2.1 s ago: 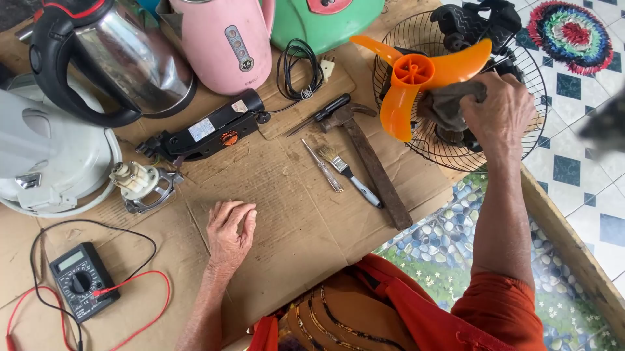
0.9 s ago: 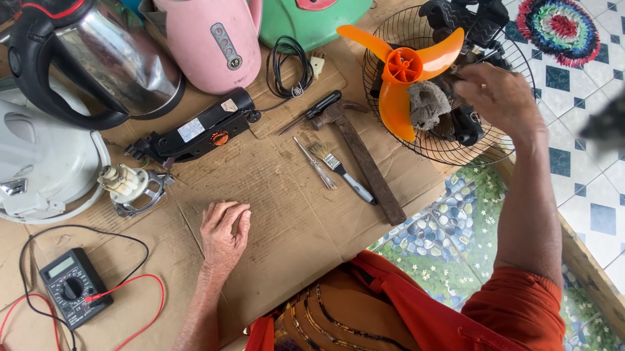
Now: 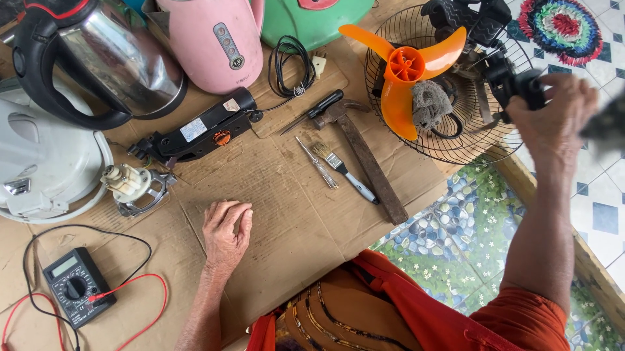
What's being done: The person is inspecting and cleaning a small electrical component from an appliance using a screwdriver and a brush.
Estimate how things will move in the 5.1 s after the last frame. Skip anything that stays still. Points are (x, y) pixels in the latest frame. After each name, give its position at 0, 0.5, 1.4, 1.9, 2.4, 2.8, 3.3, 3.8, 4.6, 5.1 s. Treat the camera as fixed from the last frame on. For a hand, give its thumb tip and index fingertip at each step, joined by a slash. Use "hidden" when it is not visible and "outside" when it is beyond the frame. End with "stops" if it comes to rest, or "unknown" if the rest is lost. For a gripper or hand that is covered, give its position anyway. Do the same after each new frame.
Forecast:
black plastic gearbox with metal link arm: (527, 93) (357, 115) (194, 169) (165, 181) (176, 180) (189, 178) (193, 178) (202, 186) (218, 185) (220, 186)
left hand: (249, 208)/(251, 206) (245, 211)/(244, 203) (197, 190)/(177, 162) (181, 196)/(134, 169) (183, 185)/(155, 186) (191, 183)/(179, 197) (195, 176)/(184, 188) (205, 197)/(211, 203) (221, 218)/(216, 208) (236, 193)/(213, 172)
right hand: (523, 106)/(548, 81) (369, 124)/(363, 84) (214, 187)/(187, 146) (205, 156)/(195, 156) (224, 188)/(215, 170) (231, 180)/(229, 161) (228, 181)/(228, 167) (234, 177)/(233, 168) (254, 178)/(253, 171) (244, 181)/(239, 171)

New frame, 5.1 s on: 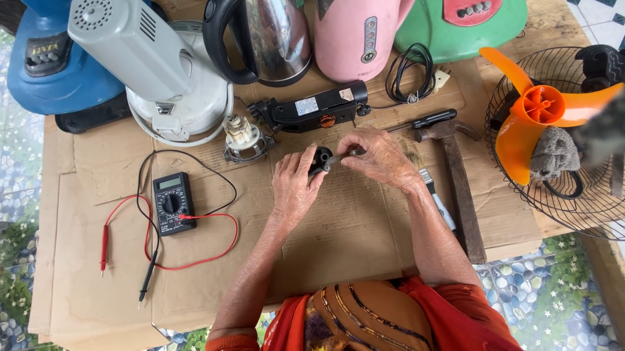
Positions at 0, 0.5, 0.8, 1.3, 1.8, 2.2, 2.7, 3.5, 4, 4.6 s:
black plastic gearbox with metal link arm: (319, 160) (318, 167) (320, 168) (318, 171) (298, 164) (310, 168) (315, 169) (332, 173) (328, 176) (324, 175)
left hand: (324, 171)/(314, 146) (330, 177)/(314, 152) (336, 179)/(320, 151) (342, 179)/(326, 152) (318, 161)/(296, 140) (318, 166)/(307, 145) (337, 182)/(307, 145) (343, 190)/(326, 157) (338, 184)/(331, 162) (336, 182)/(325, 160)
right hand: (341, 163)/(340, 152) (339, 162)/(341, 154) (341, 162)/(343, 151) (339, 164)/(341, 154) (340, 167)/(339, 158) (345, 150)/(342, 142) (346, 147)/(342, 140) (345, 148)/(341, 144) (345, 151)/(342, 151) (343, 155)/(339, 148)

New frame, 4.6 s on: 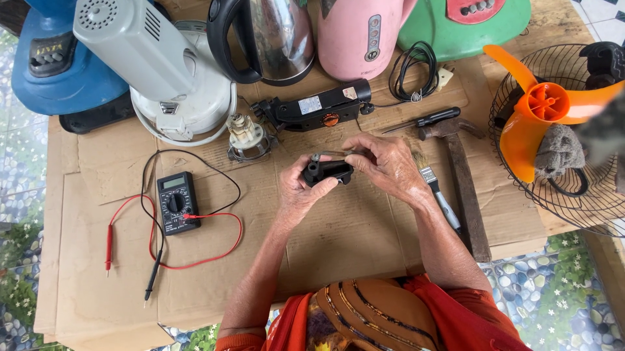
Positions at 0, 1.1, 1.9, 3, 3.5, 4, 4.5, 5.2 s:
black plastic gearbox with metal link arm: (327, 173) (325, 172) (300, 165) (282, 160) (280, 159) (278, 159) (277, 160) (265, 159)
clear tester screwdriver: hidden (408, 169) (357, 182) (303, 169) (302, 169) (299, 169) (298, 169) (289, 167)
black-handled screwdriver: (427, 119) (427, 119) (427, 119) (427, 119) (427, 119) (408, 126) (451, 137) (449, 154)
left hand: (339, 180)/(328, 158) (341, 180)/(324, 160) (305, 170)/(292, 151) (282, 162)/(267, 149) (280, 161)/(264, 150) (277, 160)/(260, 151) (275, 158)/(258, 151) (264, 156)/(249, 151)
right hand: (347, 153)/(343, 146) (416, 194)/(430, 186) (367, 198)/(374, 195) (459, 189)/(466, 175) (439, 130)/(442, 127) (418, 121)/(416, 119) (448, 124)/(454, 123) (429, 205)/(440, 200)

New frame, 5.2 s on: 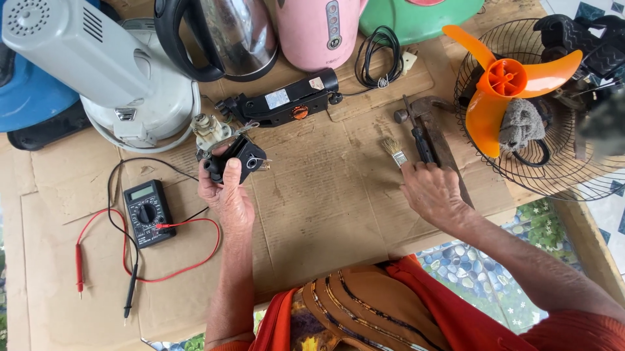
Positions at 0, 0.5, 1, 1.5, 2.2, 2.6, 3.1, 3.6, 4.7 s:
black plastic gearbox with metal link arm: (237, 159) (211, 162) (206, 163) (198, 167) (196, 164) (207, 162) (201, 162) (254, 160) (266, 161)
clear tester screwdriver: (263, 165) (240, 162) (235, 164) (228, 165) (225, 162) (236, 161) (230, 161) (274, 162) (285, 164)
small paintbrush with gray handle: (402, 164) (353, 152) (328, 156) (260, 167) (265, 195) (352, 170) (284, 216) (312, 225) (353, 208)
left hand: (235, 156)/(219, 152) (206, 161)/(192, 158) (202, 162)/(187, 161) (194, 165)/(178, 163) (199, 165)/(178, 162) (211, 161)/(191, 157) (204, 161)/(184, 158) (267, 160)/(244, 151) (277, 160)/(258, 151)
right hand: (406, 189)/(416, 183) (368, 168)/(357, 149) (340, 161)/(335, 163) (275, 165)/(275, 167) (293, 195)/(287, 197) (368, 169)/(368, 165) (304, 211)/(302, 213) (335, 218)/(323, 224) (378, 210)/(367, 207)

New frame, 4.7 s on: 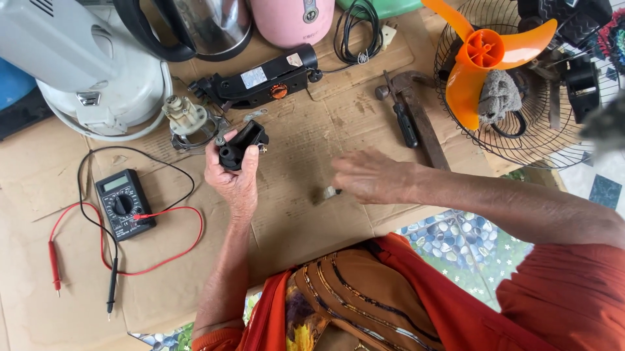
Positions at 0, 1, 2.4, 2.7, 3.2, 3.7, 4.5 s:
small paintbrush with gray handle: (335, 190) (384, 140) (358, 146) (413, 165) (415, 181) (420, 163) (415, 166)
right hand: (360, 191)/(350, 189) (393, 138)/(395, 143) (364, 159)/(362, 158) (427, 165)/(417, 171) (426, 173)/(416, 181) (426, 168)/(421, 171) (412, 173)/(411, 178)

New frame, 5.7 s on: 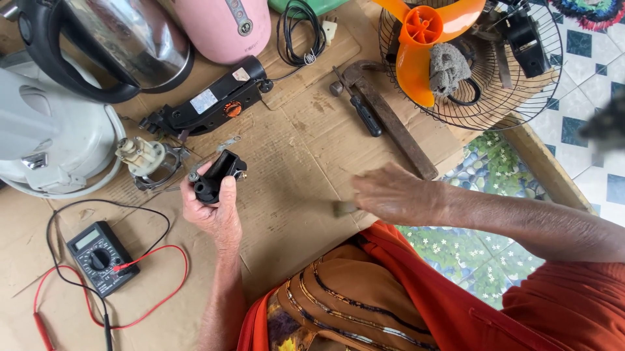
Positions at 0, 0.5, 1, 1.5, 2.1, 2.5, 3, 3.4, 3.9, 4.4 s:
black plastic gearbox with metal link arm: (218, 176) (212, 173) (227, 170) (206, 164) (224, 165) (227, 170) (233, 166) stops
clear tester screwdriver: (242, 175) (240, 174) (256, 170) (255, 158) (239, 111) (213, 144) (219, 130) stops
small paintbrush with gray handle: (353, 207) (341, 143) (305, 156) stops
left hand: (229, 175)/(206, 169) (212, 171)/(196, 165) (231, 171)/(211, 161) (210, 166)/(190, 161) (244, 167)/(210, 154) (248, 167)/(216, 154) (250, 167)/(214, 151) (251, 168)/(217, 152) stops
right hand: (388, 197)/(390, 199) (372, 144)/(367, 140) (262, 188)/(265, 161) (269, 157)/(267, 145) (251, 107)/(243, 85) (214, 136)/(200, 121) (217, 112)/(207, 94) (218, 108)/(208, 87) stops

